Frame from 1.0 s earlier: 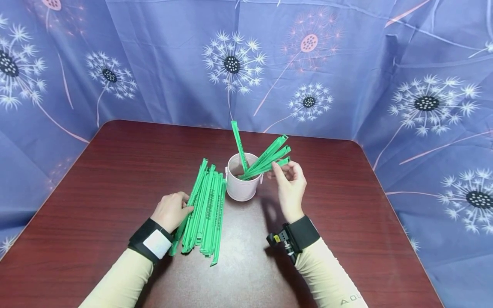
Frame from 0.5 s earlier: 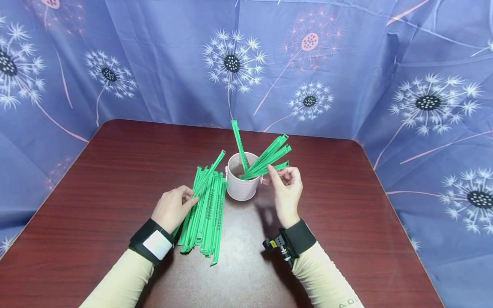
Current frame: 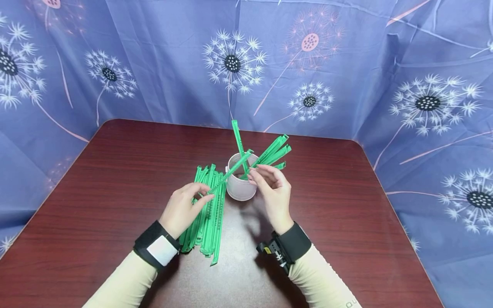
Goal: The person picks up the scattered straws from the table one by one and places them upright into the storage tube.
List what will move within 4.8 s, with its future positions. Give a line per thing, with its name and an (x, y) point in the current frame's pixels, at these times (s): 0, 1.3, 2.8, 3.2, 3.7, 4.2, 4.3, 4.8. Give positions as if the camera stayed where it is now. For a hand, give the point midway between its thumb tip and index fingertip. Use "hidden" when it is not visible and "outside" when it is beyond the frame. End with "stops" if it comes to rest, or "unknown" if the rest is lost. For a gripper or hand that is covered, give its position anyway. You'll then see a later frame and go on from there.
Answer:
green wrapped straw: (220, 183) (264, 168) (268, 170) (266, 171) (266, 170) hidden hidden hidden
green wrapped straw: hidden hidden (190, 202) (194, 196) (203, 190) (219, 185) (220, 186) (232, 186)
left hand: (214, 194) (211, 198) (190, 195) (195, 192) (203, 190) (217, 189) (219, 190) (225, 193)
right hand: (258, 170) (285, 161) (280, 168) (275, 170) (272, 171) (253, 170) (251, 170) (251, 174)

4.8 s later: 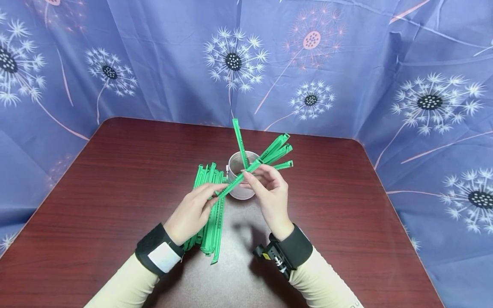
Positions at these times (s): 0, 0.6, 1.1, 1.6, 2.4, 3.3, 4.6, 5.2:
green wrapped straw: (233, 185) (238, 181) (262, 167) (274, 162) (267, 170) (267, 169) hidden hidden
green wrapped straw: hidden hidden hidden hidden (193, 202) (213, 185) (260, 168) (269, 169)
left hand: (226, 193) (224, 194) (205, 194) (193, 201) (194, 200) (209, 195) (201, 206) (199, 208)
right hand: (252, 173) (257, 172) (286, 161) (298, 161) (273, 169) (269, 171) (280, 162) (285, 166)

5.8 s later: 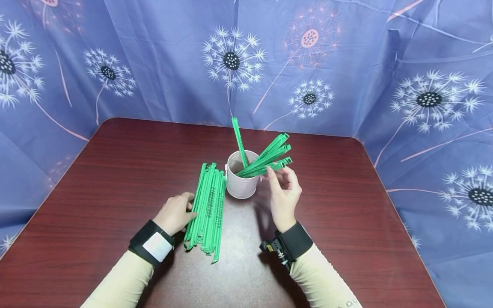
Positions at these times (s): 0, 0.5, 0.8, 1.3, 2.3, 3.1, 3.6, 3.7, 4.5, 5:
green wrapped straw: (196, 204) (206, 186) (225, 179) (239, 182) (272, 160) (267, 169) (267, 169) (267, 168) hidden hidden
green wrapped straw: hidden hidden hidden hidden hidden (195, 202) (199, 194) (201, 192) (223, 178) (239, 183)
left hand: (197, 204) (204, 194) (215, 192) (225, 195) (201, 206) (197, 204) (198, 200) (200, 199) (215, 194) (224, 197)
right hand: (274, 168) (273, 171) (263, 170) (259, 170) (296, 162) (279, 167) (280, 167) (281, 166) (273, 166) (259, 169)

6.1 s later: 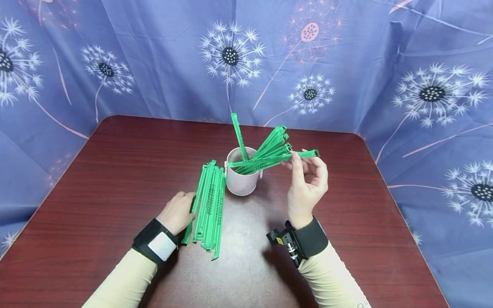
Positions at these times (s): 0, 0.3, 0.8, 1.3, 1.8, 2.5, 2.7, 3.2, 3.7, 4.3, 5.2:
green wrapped straw: (273, 159) (271, 162) (266, 166) (265, 166) hidden hidden hidden hidden hidden hidden hidden
green wrapped straw: (195, 204) (195, 205) (195, 204) (197, 201) (208, 183) (231, 186) (234, 188) (236, 184) (257, 162) (271, 154) (265, 166)
left hand: (197, 204) (195, 204) (195, 204) (196, 204) (204, 195) (224, 198) (226, 201) (220, 198) (205, 206) (202, 208) (201, 208)
right hand: (301, 155) (294, 158) (282, 163) (281, 163) (281, 164) (256, 162) (256, 165) (258, 167) (283, 153) (302, 152) (282, 161)

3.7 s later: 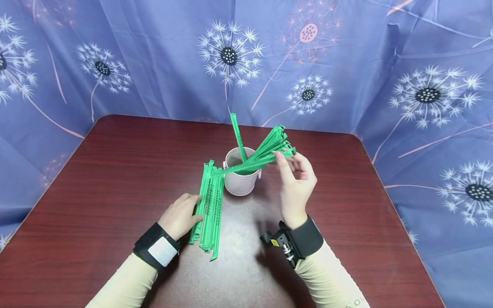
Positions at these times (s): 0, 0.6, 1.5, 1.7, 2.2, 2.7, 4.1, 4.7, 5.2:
green wrapped straw: (257, 163) (271, 155) (264, 167) (263, 167) hidden hidden hidden hidden hidden
green wrapped straw: hidden (199, 204) (199, 204) (199, 204) (200, 201) (201, 189) (245, 174) (274, 158) (270, 164)
left hand: (204, 207) (201, 209) (199, 208) (198, 207) (197, 209) (200, 199) (219, 193) (202, 204) (198, 208)
right hand: (283, 153) (302, 152) (281, 161) (279, 162) (283, 163) (277, 165) (265, 165) (297, 160) (283, 164)

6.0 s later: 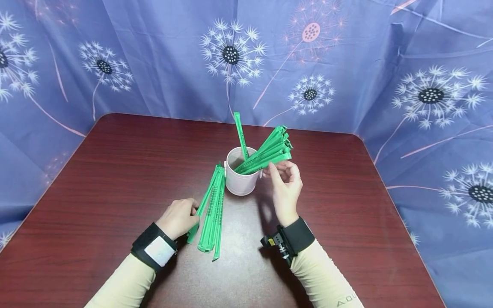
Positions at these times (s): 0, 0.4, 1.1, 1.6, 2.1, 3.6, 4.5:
green wrapped straw: (204, 199) (211, 185) (233, 186) (268, 164) (281, 162) (266, 166) hidden
green wrapped straw: hidden (202, 208) (203, 207) (203, 206) (204, 206) (213, 184) (237, 182)
left hand: (199, 212) (203, 202) (217, 201) (206, 207) (205, 211) (206, 203) (223, 197)
right hand: (276, 165) (266, 168) (256, 172) (292, 163) (304, 163) (273, 167) (257, 168)

